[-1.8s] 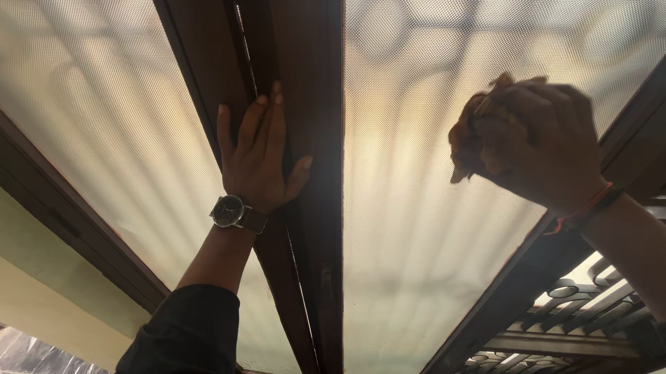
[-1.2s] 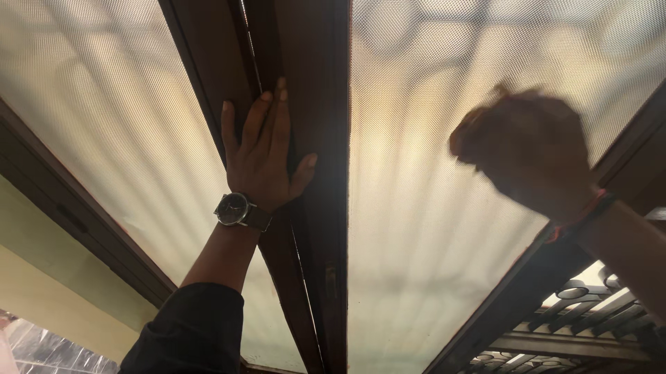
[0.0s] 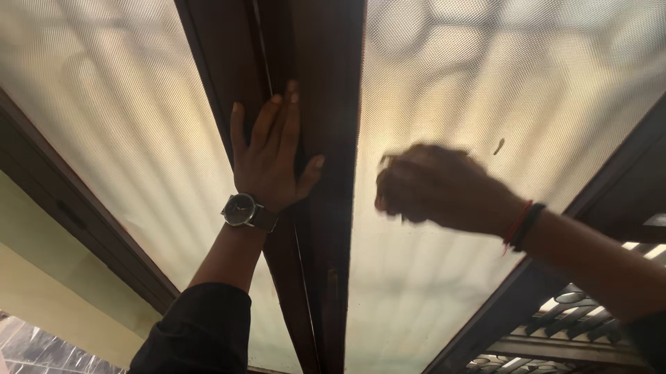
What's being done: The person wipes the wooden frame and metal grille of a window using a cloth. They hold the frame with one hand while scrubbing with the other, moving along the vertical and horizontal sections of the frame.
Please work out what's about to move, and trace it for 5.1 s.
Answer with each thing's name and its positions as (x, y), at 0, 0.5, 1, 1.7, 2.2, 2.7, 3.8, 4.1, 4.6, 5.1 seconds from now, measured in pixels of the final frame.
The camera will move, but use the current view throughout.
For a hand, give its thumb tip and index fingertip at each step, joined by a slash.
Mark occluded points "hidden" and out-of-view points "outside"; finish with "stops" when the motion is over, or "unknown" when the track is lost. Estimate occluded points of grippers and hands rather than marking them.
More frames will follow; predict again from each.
yellow-orange cloth: (395, 183) (383, 181) (377, 171) (403, 114) (419, 128) (432, 148) (462, 152) (463, 162) (503, 180) (519, 202)
right hand: (392, 197)/(386, 182) (379, 210)/(379, 204) (379, 191)/(375, 181) (394, 150)/(397, 123) (411, 162)/(412, 137) (420, 172)/(421, 166) (446, 179)/(459, 174) (445, 190)/(451, 181) (469, 177)/(486, 169) (504, 194)/(523, 191)

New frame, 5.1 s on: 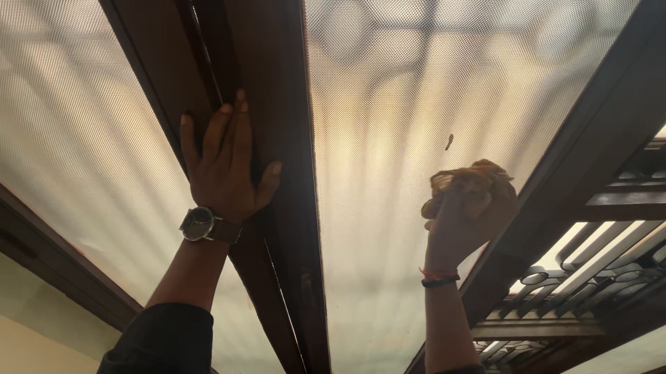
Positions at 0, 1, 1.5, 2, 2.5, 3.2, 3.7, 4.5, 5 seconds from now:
yellow-orange cloth: (470, 189) (357, 196) (390, 185) (479, 165) (340, 199) (354, 197) (395, 188) (423, 186) (432, 192)
right hand: (456, 182)/(473, 178) (338, 201)/(344, 190) (361, 190)/(369, 188) (433, 167)/(459, 155) (322, 207)/(326, 194) (342, 198)/(347, 189) (376, 185)/(388, 176) (407, 179)/(422, 172) (410, 191)/(405, 193)

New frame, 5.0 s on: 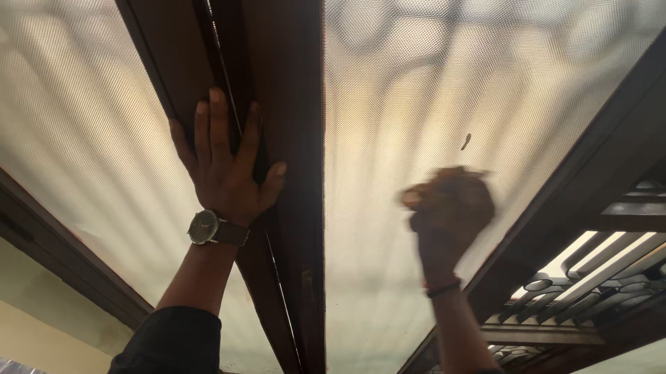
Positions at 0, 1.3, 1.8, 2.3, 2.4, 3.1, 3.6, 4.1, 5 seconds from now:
yellow-orange cloth: (443, 195) (429, 195) (393, 197) (513, 198) (500, 196) (355, 177) (501, 183) (400, 185) (453, 190)
left hand: (284, 158)/(255, 108) (287, 158)/(257, 110) (283, 158)/(252, 108) (279, 164)/(252, 112) (280, 161)/(253, 112) (267, 186)/(259, 154) (316, 179)/(262, 129) (329, 170)/(287, 131) (324, 168)/(289, 130)
right hand: (420, 192)/(416, 194) (418, 189)/(425, 181) (359, 201)/(379, 192) (494, 203)/(538, 183) (499, 190)/(515, 181) (339, 178)/(350, 166) (485, 178)/(514, 167) (376, 179)/(390, 177) (443, 181)/(445, 176)

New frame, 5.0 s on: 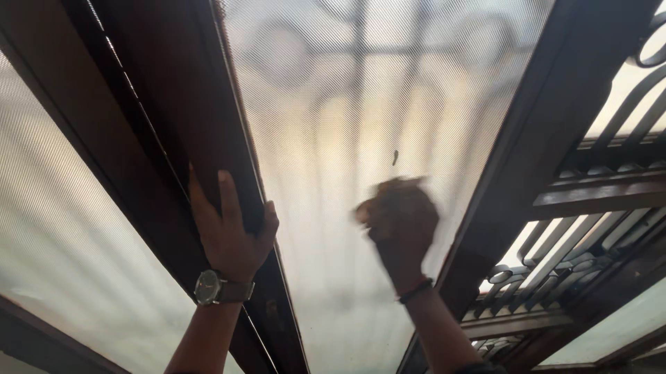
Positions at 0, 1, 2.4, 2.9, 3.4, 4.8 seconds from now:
yellow-orange cloth: (387, 206) (304, 201) (393, 213) (551, 200) (521, 213) (649, 196)
left hand: (269, 201)/(223, 174) (270, 200)/(223, 170) (268, 204)/(218, 172) (279, 195)/(225, 167) (420, 208)/(393, 180) (642, 192)/(649, 168)
right hand: (378, 199)/(379, 194) (287, 203)/(301, 185) (386, 208)/(387, 209) (526, 195)/(575, 180) (500, 220)/(538, 198) (631, 210)/(654, 189)

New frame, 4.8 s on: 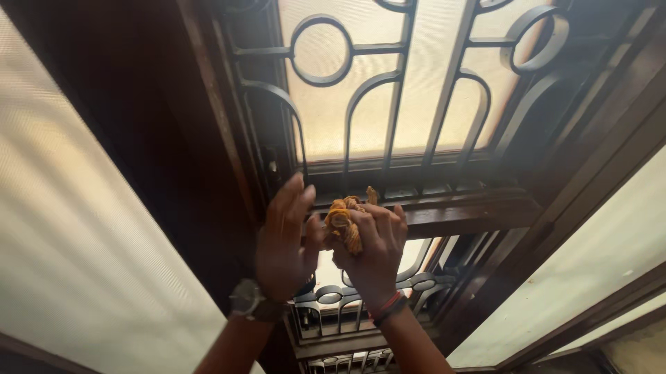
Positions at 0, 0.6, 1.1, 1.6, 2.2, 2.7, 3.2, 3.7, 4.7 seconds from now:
yellow-orange cloth: (346, 220) (334, 218) (373, 221) (420, 212) (358, 223) (428, 214) (350, 228) (441, 214) (351, 215)
left hand: (316, 218)/(306, 193) (300, 184)/(292, 159) (313, 185)/(311, 170) (314, 193)/(310, 179) (315, 195)/(304, 172) (321, 196)/(309, 174) (320, 197)/(311, 177) (323, 191)/(314, 180) (308, 187)/(300, 172)
right hand: (328, 235)/(349, 213) (318, 232)/(342, 213) (360, 229)/(380, 212) (413, 211)/(434, 200) (348, 236)/(368, 214) (415, 214)/(438, 208) (336, 240)/(358, 219) (434, 217)/(450, 204) (338, 223)/(362, 205)

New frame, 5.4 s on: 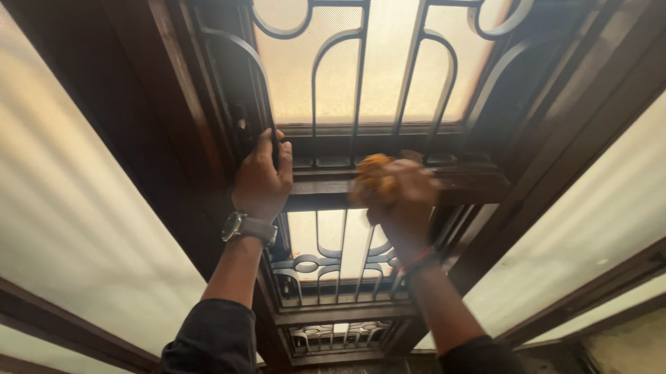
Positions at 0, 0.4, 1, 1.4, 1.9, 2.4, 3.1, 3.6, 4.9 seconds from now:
yellow-orange cloth: (374, 181) (298, 188) (297, 188) (301, 185) (304, 174) (299, 181) (300, 172) (299, 175) (304, 178)
right hand: (363, 185)/(385, 171) (302, 198)/(305, 175) (285, 197)/(298, 176) (298, 197)/(308, 177) (297, 183)/(311, 164) (291, 194)/(307, 171) (292, 184)/(307, 164) (287, 187)/(304, 165) (297, 187)/(312, 167)

